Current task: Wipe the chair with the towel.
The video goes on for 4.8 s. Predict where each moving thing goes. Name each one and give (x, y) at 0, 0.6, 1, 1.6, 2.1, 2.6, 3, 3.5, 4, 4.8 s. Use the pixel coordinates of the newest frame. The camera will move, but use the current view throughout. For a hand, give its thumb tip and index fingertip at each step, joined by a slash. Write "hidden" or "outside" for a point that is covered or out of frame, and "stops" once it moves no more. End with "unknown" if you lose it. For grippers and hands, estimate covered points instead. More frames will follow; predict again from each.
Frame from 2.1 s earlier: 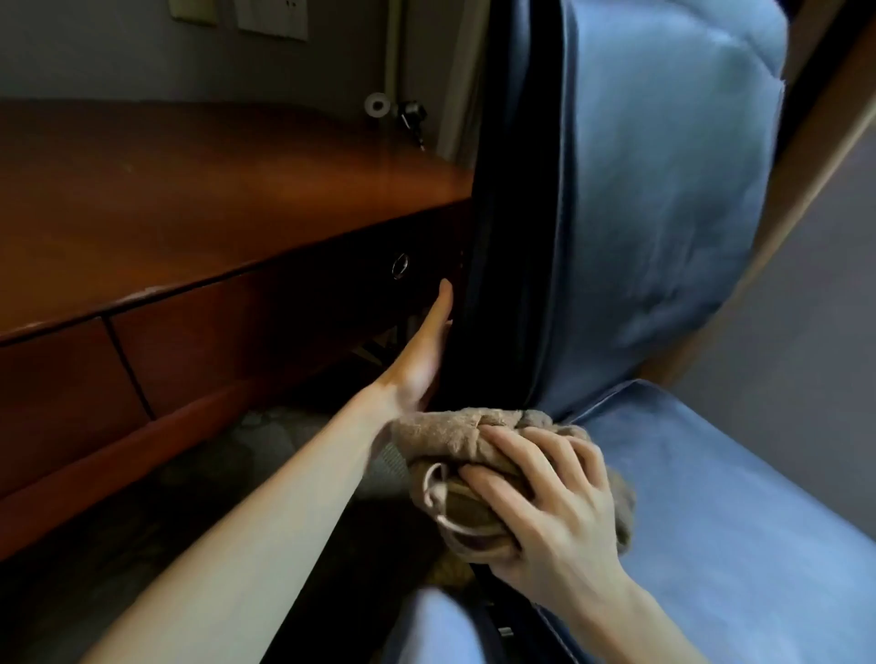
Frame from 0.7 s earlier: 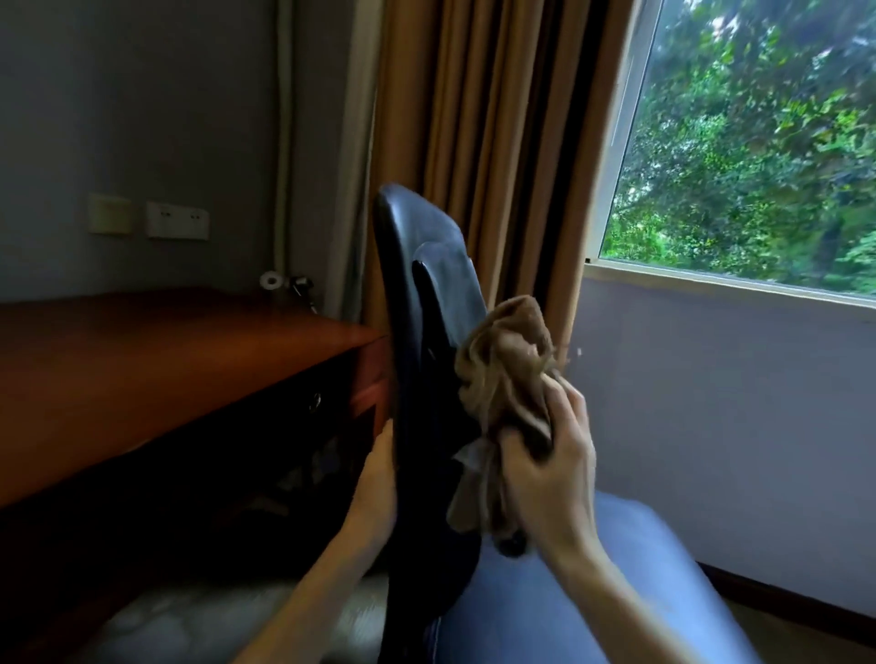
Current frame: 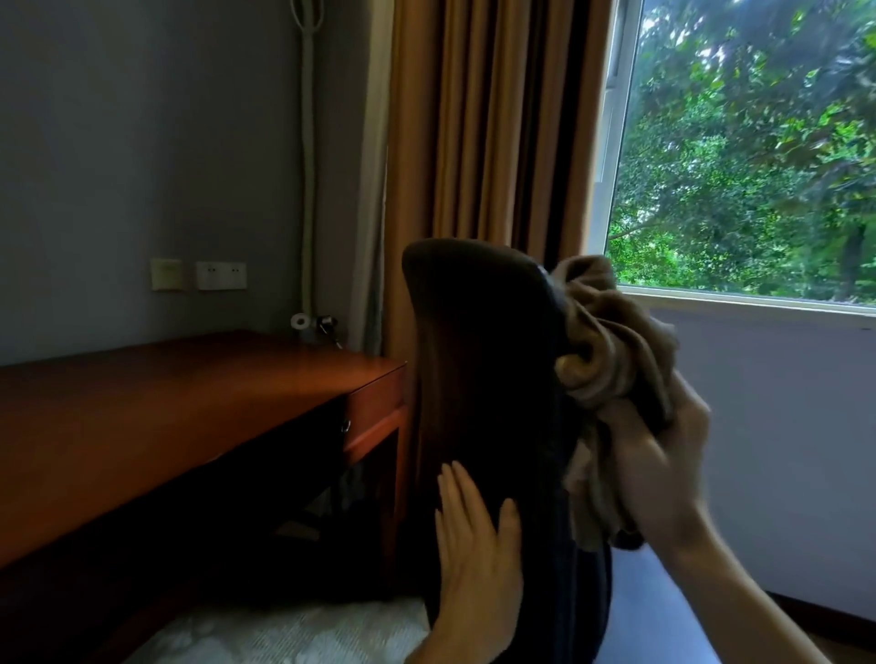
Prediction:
black leather office chair: (513, 459) (613, 506) (624, 485) (649, 469) (652, 493) (628, 471) (614, 469) (631, 477) (626, 479) (621, 487)
brown towel: (609, 370) (818, 367) outside outside outside (851, 471) (713, 609) outside (705, 514) (745, 411)
left hand: (486, 540)/(482, 497) (648, 506)/(564, 418) (669, 571)/(593, 474) (700, 618)/(639, 495) (628, 595)/(595, 489) (620, 589)/(582, 485) (581, 585)/(558, 489) (594, 587)/(566, 495) (583, 560)/(561, 494) (521, 546)/(522, 502)
right hand: (591, 387)/(595, 352) (765, 404)/(773, 364) outside outside outside (805, 495)/(831, 462) (699, 639)/(690, 609) outside (681, 544)/(682, 512) (729, 452)/(731, 408)

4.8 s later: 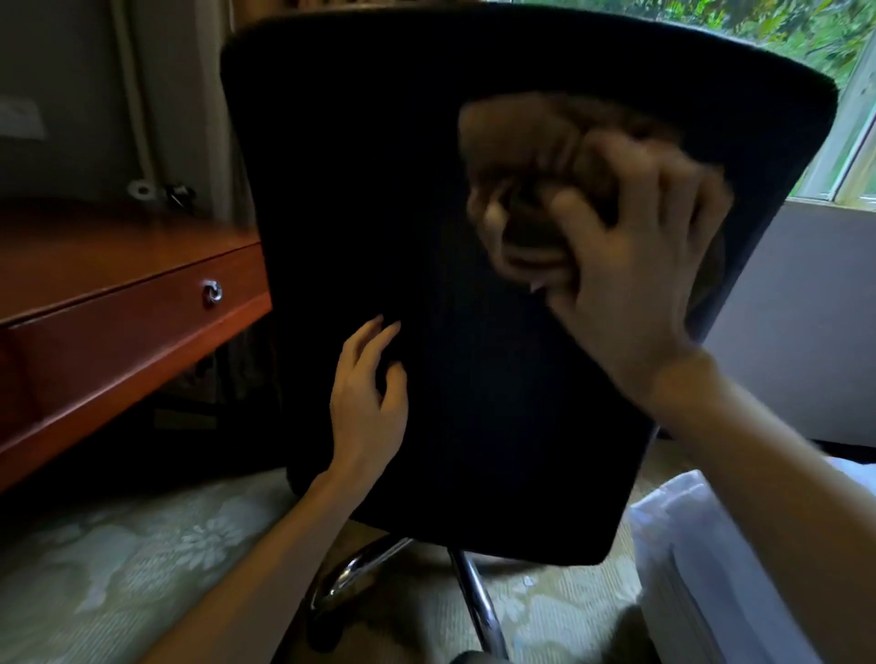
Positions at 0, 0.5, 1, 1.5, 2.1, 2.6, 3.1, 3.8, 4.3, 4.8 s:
black leather office chair: (479, 301) (501, 291) (502, 283) (500, 287) (491, 287) (497, 290) (496, 289) (490, 288) (478, 291) (495, 302)
brown towel: (568, 192) (493, 492) (501, 327) (453, 389) (440, 398) (440, 309) (443, 497) (402, 331) (376, 450) (403, 133)
left hand: (393, 361)/(394, 325) (364, 372)/(368, 339) (352, 364)/(370, 341) (339, 364)/(362, 347) (335, 370)/(357, 355) (322, 371)/(355, 365) (301, 375)/(321, 365) (277, 324)/(300, 325) (269, 327)/(311, 330) (249, 337)/(302, 340)
right hand: (553, 231)/(558, 191) (481, 531)/(469, 517) (483, 354)/(478, 335) (434, 413)/(424, 402) (429, 420)/(419, 405) (422, 328)/(410, 304) (424, 562)/(417, 524) (380, 351)/(365, 335) (371, 487)/(356, 457) (401, 197)/(382, 141)

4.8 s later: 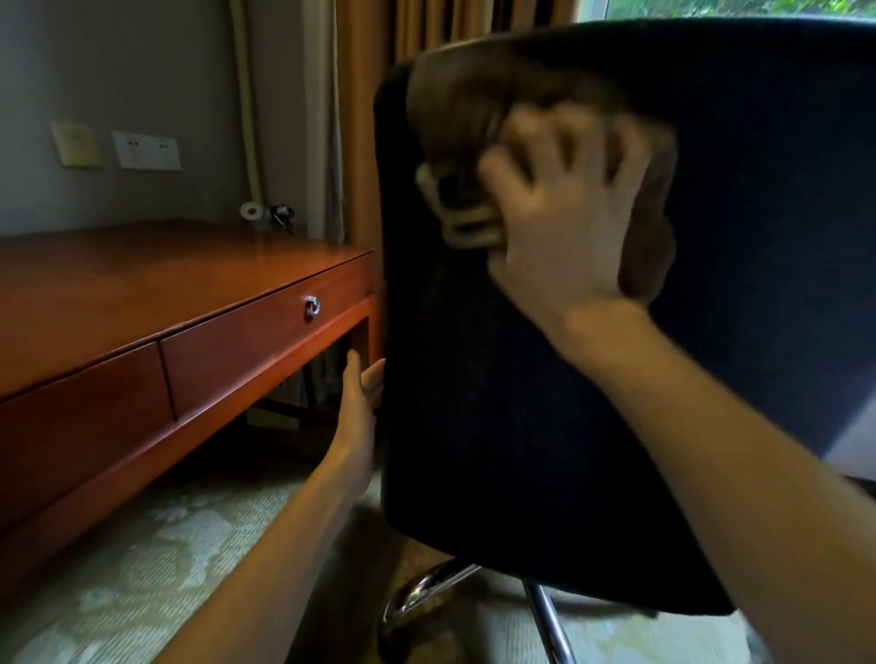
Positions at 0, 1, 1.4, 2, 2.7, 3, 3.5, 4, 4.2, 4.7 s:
black leather office chair: (602, 329) (607, 329) (624, 319) (617, 317) (612, 319) (632, 309) (646, 312) (653, 314) (651, 312) (636, 303)
brown towel: (527, 157) (566, 148) (503, 511) (496, 192) (477, 280) (482, 297) (457, 388) (484, 472) (484, 459) (483, 402)
left hand: (353, 354)/(398, 359) (358, 369)/(415, 372) (360, 370)/(412, 371) (349, 370)/(415, 372) (340, 379)/(426, 390) (361, 384)/(447, 399) (371, 391)/(431, 399) (353, 401)/(433, 406) (347, 400)/(428, 402) (359, 381)/(435, 391)
right hand: (519, 222)/(504, 166) (547, 190)/(545, 143) (485, 575)/(467, 534) (487, 245)/(470, 192) (463, 307)/(456, 273) (466, 320)/(456, 290) (427, 411)/(426, 393) (457, 515)/(455, 492) (464, 490)/(463, 463) (453, 433)/(451, 418)

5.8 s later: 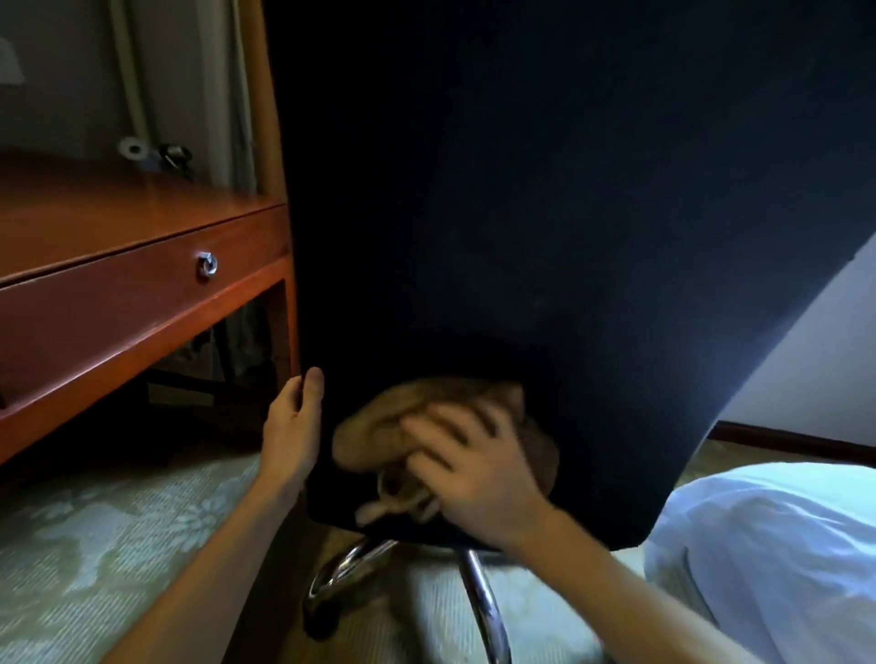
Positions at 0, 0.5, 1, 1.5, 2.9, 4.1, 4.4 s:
black leather office chair: (534, 267) (529, 275) (521, 289) (514, 301) (601, 405) (539, 380) (539, 402)
brown towel: (438, 441) (486, 361) (522, 234) (595, 333) (776, 271) (584, 448) (524, 462)
left hand: (316, 366)/(333, 390) (293, 356)/(307, 370) (288, 354)/(295, 357) (279, 284)/(297, 285) (437, 440)/(462, 465) (395, 434)/(387, 437) (334, 408)/(331, 412)
right hand: (418, 461)/(416, 465) (467, 402)/(458, 369) (492, 279)/(492, 233) (564, 373)/(581, 332) (756, 300)/(772, 264) (578, 446)/(574, 415) (508, 460)/(516, 443)

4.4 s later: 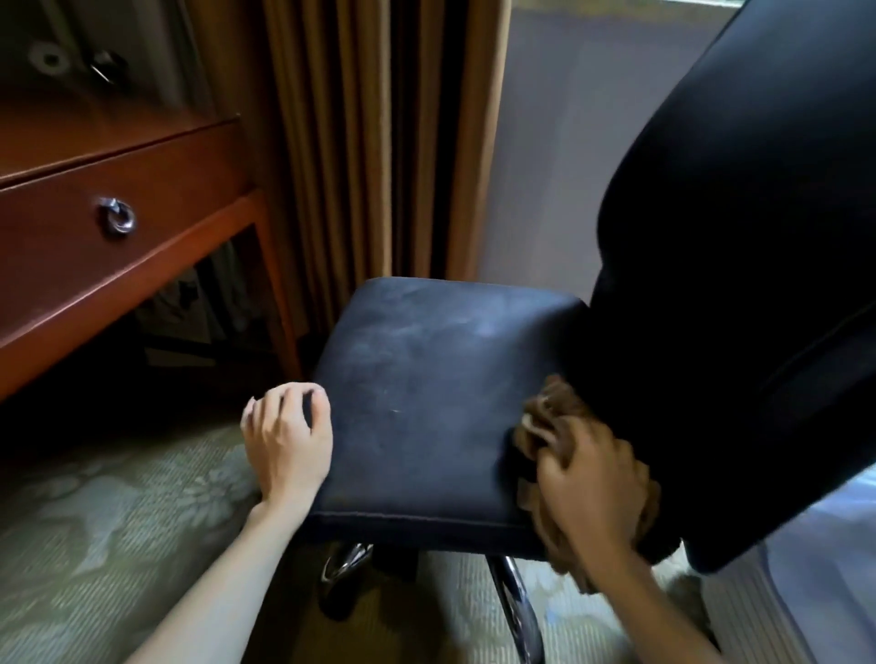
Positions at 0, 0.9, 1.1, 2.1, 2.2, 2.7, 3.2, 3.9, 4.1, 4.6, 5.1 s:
black leather office chair: (589, 383) (570, 412) (542, 410) (486, 379) (490, 367) (449, 364) (472, 341) (466, 331) (461, 319) (445, 327) (447, 338)
brown towel: (568, 465) (547, 395) (540, 414) (405, 336) (341, 359) (443, 284) (330, 344) (440, 267) (455, 271) (387, 297) (411, 277)
left hand: (314, 399)/(314, 401) (300, 355)/(297, 370) (305, 354)/(302, 372) (279, 350)/(293, 366) (274, 357)/(286, 371) (279, 354)/(292, 368) (297, 392)/(287, 390) (341, 329)/(329, 334) (339, 332)/(328, 335) (335, 320)/(325, 339) (220, 436)/(236, 483)
right hand: (546, 464)/(557, 438) (537, 383)/(563, 367) (530, 401)/(560, 393) (385, 345)/(394, 318) (335, 389)/(335, 357) (428, 286)/(436, 277) (300, 369)/(313, 358) (430, 278)/(430, 267) (439, 265)/(442, 260) (354, 296)/(363, 305) (373, 276)/(378, 272)

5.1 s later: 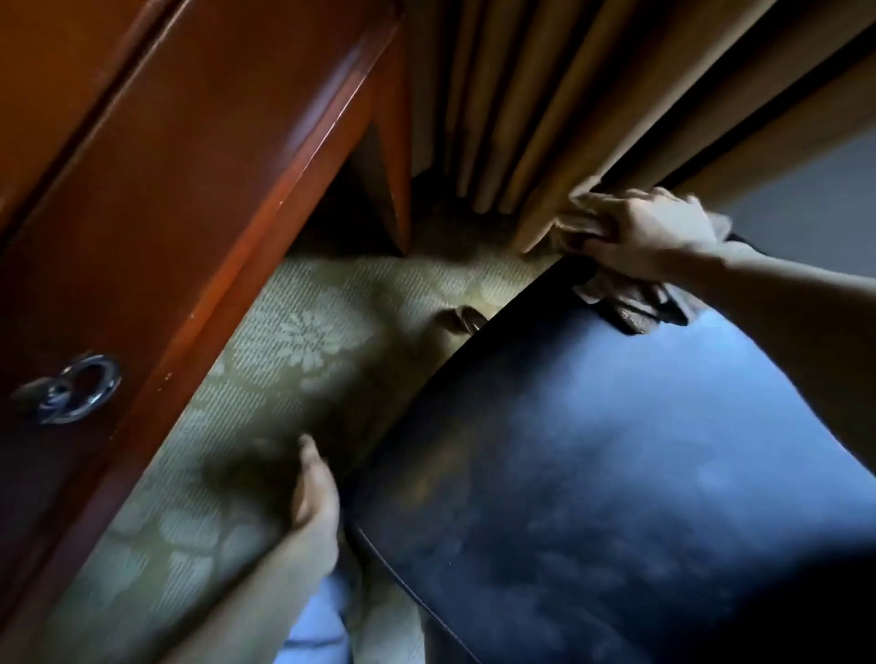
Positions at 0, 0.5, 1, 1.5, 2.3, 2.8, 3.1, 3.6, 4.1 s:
black leather office chair: (630, 479) (636, 489) (636, 489) (636, 489) (724, 612) (654, 554) (632, 507) (624, 449) (624, 449)
brown towel: (630, 260) (395, 449) (541, 332) (455, 482) (488, 489) (745, 271) (731, 276) (711, 283) (711, 283)
left hand: (310, 437)/(326, 460) (287, 448)/(350, 427) (275, 418)/(353, 411) (315, 380)/(376, 394) (489, 413)/(467, 366) (543, 355)/(510, 312) (547, 356)/(509, 309) (717, 307)/(710, 249) (731, 297)/(718, 280)
right hand: (563, 242)/(575, 202) (334, 488)/(356, 453) (481, 340)/(503, 317) (429, 535)/(421, 499) (505, 594)/(511, 544) (759, 334)/(817, 268) (761, 306)/(755, 323) (789, 331)/(774, 315) (727, 341)/(720, 330)

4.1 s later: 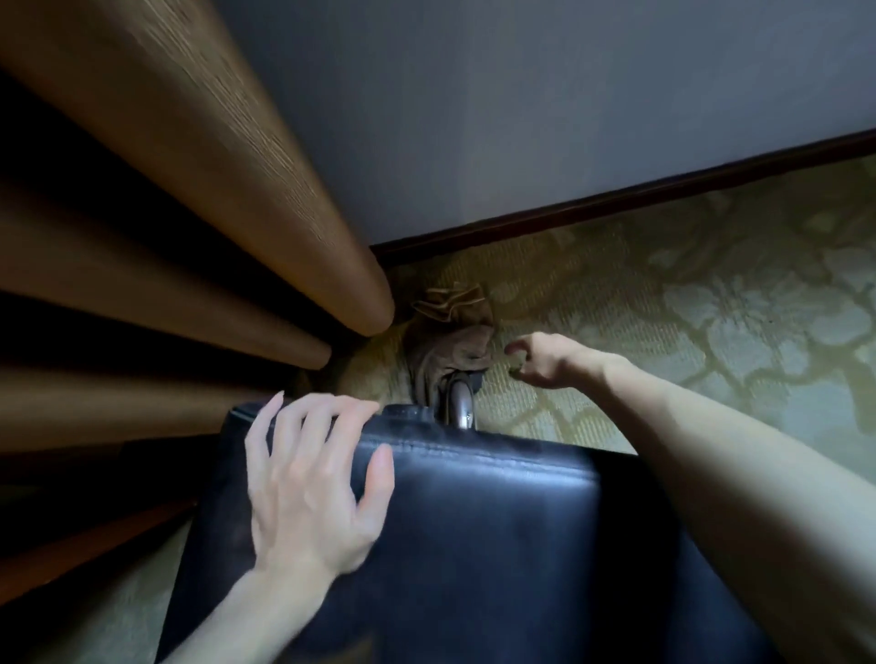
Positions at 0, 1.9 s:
brown towel: (449, 335) outside
left hand: (374, 444)/(370, 412) outside/(216, 647)
right hand: (513, 372)/(509, 354) (390, 616)/(463, 478)

